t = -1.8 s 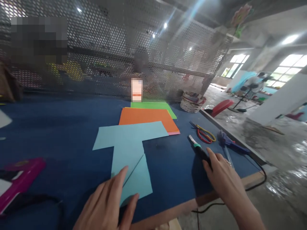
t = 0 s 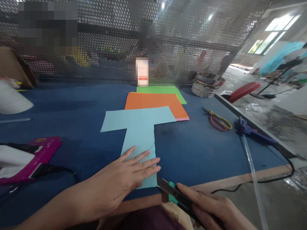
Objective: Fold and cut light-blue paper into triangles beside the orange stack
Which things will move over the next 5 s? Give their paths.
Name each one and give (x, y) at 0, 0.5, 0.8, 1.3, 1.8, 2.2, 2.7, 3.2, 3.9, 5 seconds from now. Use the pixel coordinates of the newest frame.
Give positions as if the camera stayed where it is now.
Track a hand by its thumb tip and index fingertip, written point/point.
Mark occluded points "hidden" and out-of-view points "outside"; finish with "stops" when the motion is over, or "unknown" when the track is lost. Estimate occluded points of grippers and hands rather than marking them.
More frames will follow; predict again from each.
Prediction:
black and green utility knife: hidden (185, 210) (182, 217) outside outside outside outside outside (192, 217) outside
light-blue paper sheet: (141, 153) (141, 154) (141, 154) (139, 156) (137, 159) (137, 162) (135, 162) (136, 161) (140, 158) (136, 164)
left hand: (140, 183)/(162, 171) (142, 184)/(162, 172) (143, 183)/(162, 171) (143, 183)/(162, 171) (145, 185)/(163, 174) (144, 188)/(163, 176) (142, 187)/(163, 175) (140, 184)/(162, 174) (144, 170)/(148, 149) (137, 175)/(154, 155)

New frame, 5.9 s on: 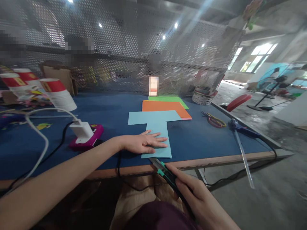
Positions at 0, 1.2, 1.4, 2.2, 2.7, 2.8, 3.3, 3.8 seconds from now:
black and green utility knife: (170, 178) (166, 180) (165, 179) (209, 140) (207, 133) (210, 134) stops
light-blue paper sheet: (157, 139) (157, 140) (157, 140) (160, 140) (160, 133) (161, 130) (166, 134) (163, 135)
light-blue paper triangle: hidden hidden hidden hidden (166, 146) (169, 137) (186, 128) (187, 127)
left hand: (157, 153)/(169, 147) (157, 155)/(169, 147) (157, 155)/(169, 147) (164, 152)/(159, 132) (163, 143)/(163, 132) (167, 134)/(165, 125) (170, 133)/(168, 125) (153, 124)/(148, 121)
right hand: (175, 178)/(167, 164) (169, 176)/(160, 163) (169, 177)/(160, 164) (212, 145)/(211, 132) (199, 138)/(201, 127) (193, 137)/(193, 124) (193, 128)/(198, 116) (179, 142)/(172, 133)

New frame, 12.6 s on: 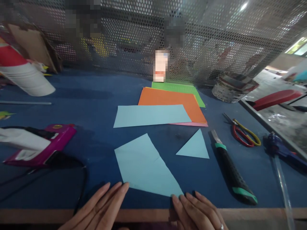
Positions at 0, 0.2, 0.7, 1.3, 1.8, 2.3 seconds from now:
light-blue paper sheet: hidden hidden (144, 165) (149, 179) (147, 175) (145, 164)

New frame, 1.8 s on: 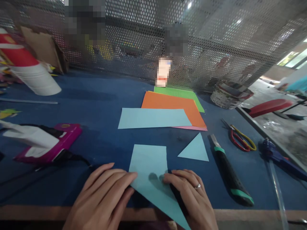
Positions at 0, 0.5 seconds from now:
light-blue paper sheet: (151, 175) (150, 164)
left hand: (126, 187)/(137, 176) (129, 178)/(135, 168)
right hand: (177, 188)/(166, 177) (170, 175)/(172, 156)

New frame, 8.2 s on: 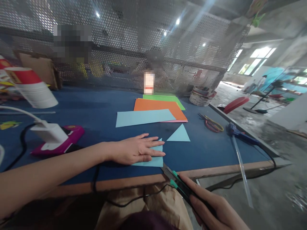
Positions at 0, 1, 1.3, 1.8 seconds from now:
black and green utility knife: (185, 188) (176, 189) (172, 188) (169, 188)
right hand: (192, 196)/(179, 173) (181, 196)/(171, 173) (178, 196)/(167, 175) (173, 194)/(162, 173)

